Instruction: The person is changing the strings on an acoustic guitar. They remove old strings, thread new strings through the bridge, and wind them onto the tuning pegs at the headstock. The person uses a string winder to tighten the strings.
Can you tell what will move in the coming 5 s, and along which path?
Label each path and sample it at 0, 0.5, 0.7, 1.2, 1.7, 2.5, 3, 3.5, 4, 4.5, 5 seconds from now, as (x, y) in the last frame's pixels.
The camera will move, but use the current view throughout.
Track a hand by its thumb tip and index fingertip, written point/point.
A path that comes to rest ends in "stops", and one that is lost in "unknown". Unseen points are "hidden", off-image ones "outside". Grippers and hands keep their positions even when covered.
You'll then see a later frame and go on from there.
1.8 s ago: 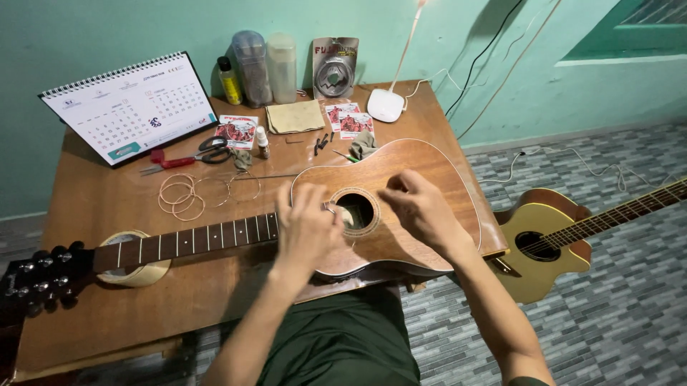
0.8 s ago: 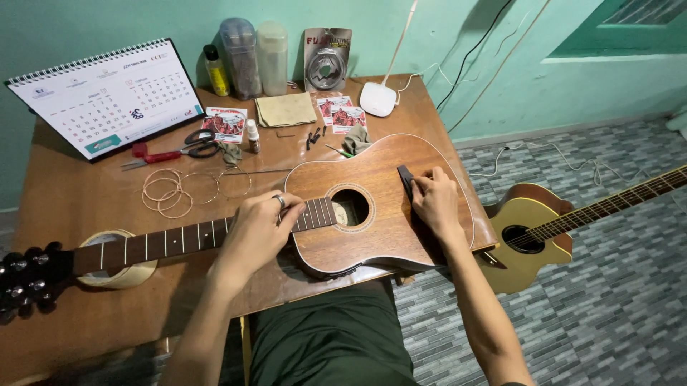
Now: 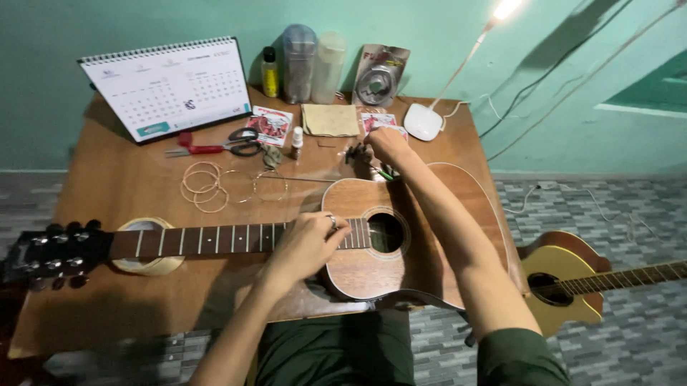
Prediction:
uncoiled thin guitar string: (370, 220) (380, 225) (392, 224) (401, 225) (399, 224) (294, 230) (294, 228) (291, 227) (286, 230) (281, 230) (291, 231)
black bridge pin: (363, 147) (398, 172) (414, 183) (459, 215) (456, 213) (445, 217) (438, 220) stops
left hand: (346, 232)/(350, 232) (343, 235)/(347, 233) (343, 232)/(346, 230) (345, 229)/(350, 228) (337, 223)/(341, 223) (85, 234)/(89, 236) (76, 242)/(80, 240) (73, 237)/(72, 234) (74, 243)/(71, 240) (81, 242)/(78, 236) (81, 240)/(83, 233)
right hand: (378, 147)/(371, 146) (406, 139)/(401, 134) (476, 194)/(467, 188) (457, 220)/(457, 216) (458, 218)/(459, 217) (429, 207)/(427, 196) (85, 235)/(81, 228) (94, 229)/(94, 223) (86, 232)/(89, 230) (94, 231)/(94, 227) (99, 230)/(100, 231)

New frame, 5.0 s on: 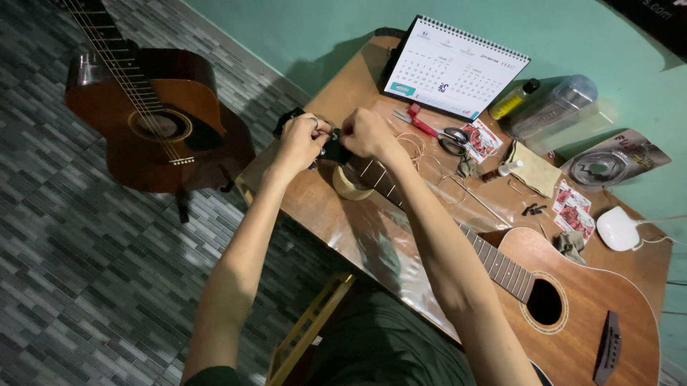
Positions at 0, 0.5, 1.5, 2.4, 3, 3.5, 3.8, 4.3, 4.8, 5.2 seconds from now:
uncoiled thin guitar string: (481, 241) (480, 241) (483, 242) (483, 242) (487, 245) (485, 243) (475, 235) (484, 239) (487, 237) (495, 246)
right hand: (344, 139)/(340, 140) (343, 140)/(339, 139) (340, 141)/(341, 141) (340, 140)/(341, 138) (340, 138)/(342, 138) (342, 140)/(340, 137) (340, 138)/(339, 131) (390, 158)/(390, 150) (390, 178)/(391, 168) (345, 147)/(348, 143)

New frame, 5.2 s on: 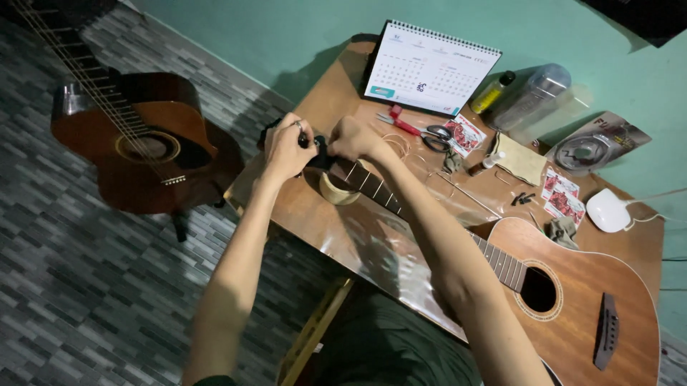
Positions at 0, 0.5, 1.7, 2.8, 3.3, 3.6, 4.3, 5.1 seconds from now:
red string winder: (404, 124) (404, 124) (404, 124) (331, 126) (317, 126) (330, 127) (320, 125) (320, 129)
uncoiled thin guitar string: (481, 240) (479, 237) (464, 225) (424, 202) (417, 196) stops
right hand: (326, 155)/(330, 151) (325, 147)/(329, 144) (349, 161)/(346, 157) (331, 120)/(330, 121) (308, 127)/(312, 126) (332, 132)/(328, 133) (315, 124)/(313, 120) (327, 122)/(321, 123)

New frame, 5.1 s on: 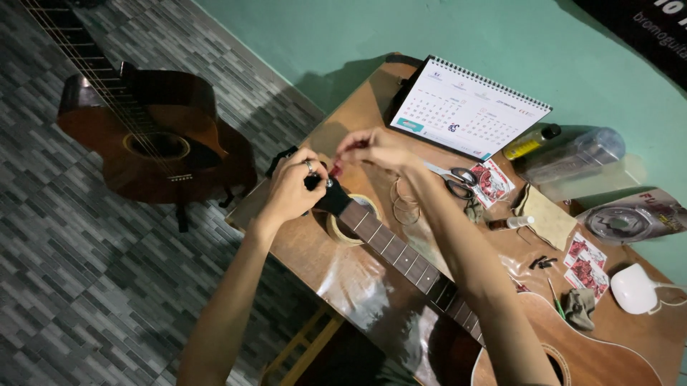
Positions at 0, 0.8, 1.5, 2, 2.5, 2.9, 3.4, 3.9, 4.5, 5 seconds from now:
red string winder: (338, 164) (336, 164) (346, 175) (345, 176) (348, 168) (346, 173) (346, 169) (352, 171) (547, 319) outside
uncoiled thin guitar string: (435, 270) (431, 266) (432, 267) (433, 268) (435, 269) (435, 269) (435, 268) (438, 268) (470, 297) (470, 297)
left hand: (323, 183)/(323, 180) (322, 183)/(326, 179) (325, 186)/(330, 181) (326, 183)/(329, 179) (328, 183)/(329, 180) (327, 182)/(330, 180) (328, 183)/(330, 180) (335, 188)/(336, 178) (481, 337)/(484, 302) (523, 365)/(545, 345)
right hand: (347, 162)/(340, 160) (337, 158)/(332, 149) (356, 175)/(349, 170) (350, 175)/(343, 170) (350, 167)/(344, 163) (351, 171)/(346, 167) (346, 165)/(344, 163) (356, 160)/(357, 160) (572, 299)/(560, 276) outside

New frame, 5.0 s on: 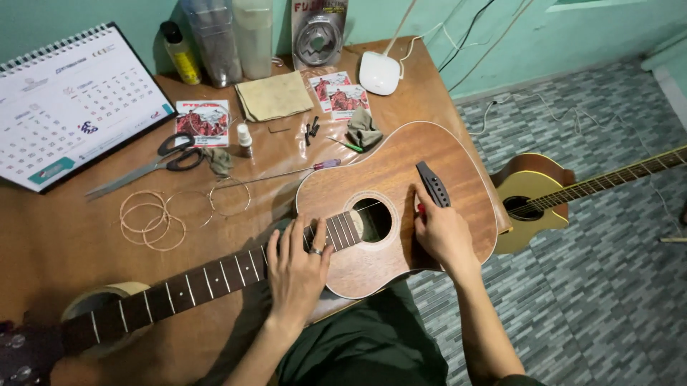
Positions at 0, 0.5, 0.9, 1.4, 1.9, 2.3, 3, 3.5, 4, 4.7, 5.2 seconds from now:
red string winder: (422, 211) (324, 174) (277, 203) (222, 236) stops
coiled thin guitar string: (190, 207) (190, 207) (190, 207) (190, 207) (190, 207) (190, 207) (194, 212) (197, 215) (248, 317) (202, 371) (189, 376)
coiled thin guitar string: (230, 197) (230, 197) (230, 197) (230, 197) (217, 201) (201, 245) (252, 192) (231, 213) (226, 258) (248, 212) (243, 210)
left hand: (331, 246)/(321, 221) (320, 263)/(310, 245) (241, 341)/(233, 327) (147, 369)/(134, 362) (163, 338)/(148, 329) (207, 272)/(175, 236) (172, 194)/(177, 187) (185, 203)/(185, 201) (221, 345)/(231, 331) outside outside
right hand: (421, 214)/(417, 181) (317, 188)/(314, 178) (199, 253)/(195, 255) (212, 193)/(201, 187) (199, 174)/(195, 172) (205, 232)/(205, 231) (250, 188)/(251, 185) (211, 200)/(203, 190) (273, 267)/(266, 273) (231, 193)/(234, 190) (235, 194)/(241, 193)

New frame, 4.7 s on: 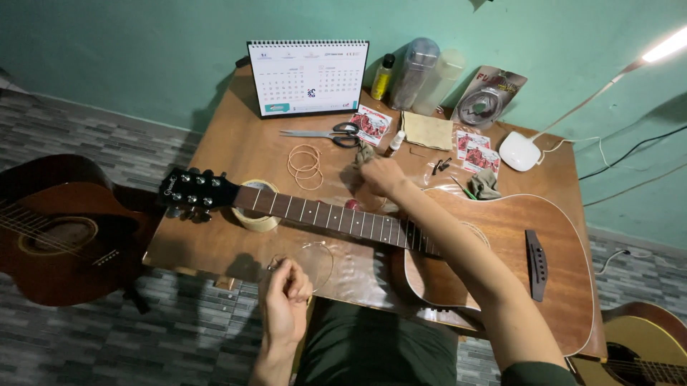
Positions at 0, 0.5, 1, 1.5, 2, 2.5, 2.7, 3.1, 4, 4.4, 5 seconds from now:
coiled thin guitar string: (308, 264) (301, 260) (346, 261) (330, 276) (345, 172) (345, 164) stops
coiled thin guitar string: (370, 196) (370, 192) (377, 243) (371, 280) (413, 275) (449, 289) (462, 304) (513, 343) (500, 355) (448, 339) (472, 345)
left hand: (290, 262)/(293, 280) (278, 264)/(289, 275) (371, 260)/(367, 247) (327, 276)/(359, 286) (352, 148)/(356, 160) (443, 264)/(445, 269) (446, 282)/(453, 294) (516, 333)/(522, 329) (497, 331)/(493, 321) (436, 323)/(448, 322) (470, 343)/(470, 333)
right hand: (369, 176)/(371, 175) (371, 177)/(377, 179) (396, 237)/(393, 222) (409, 303)/(401, 294) (432, 266)/(425, 261) (459, 276)/(458, 267) (483, 310)/(486, 293) (525, 345)/(523, 339) (521, 363)/(520, 334) (462, 338)/(473, 321) (475, 338)/(481, 325)

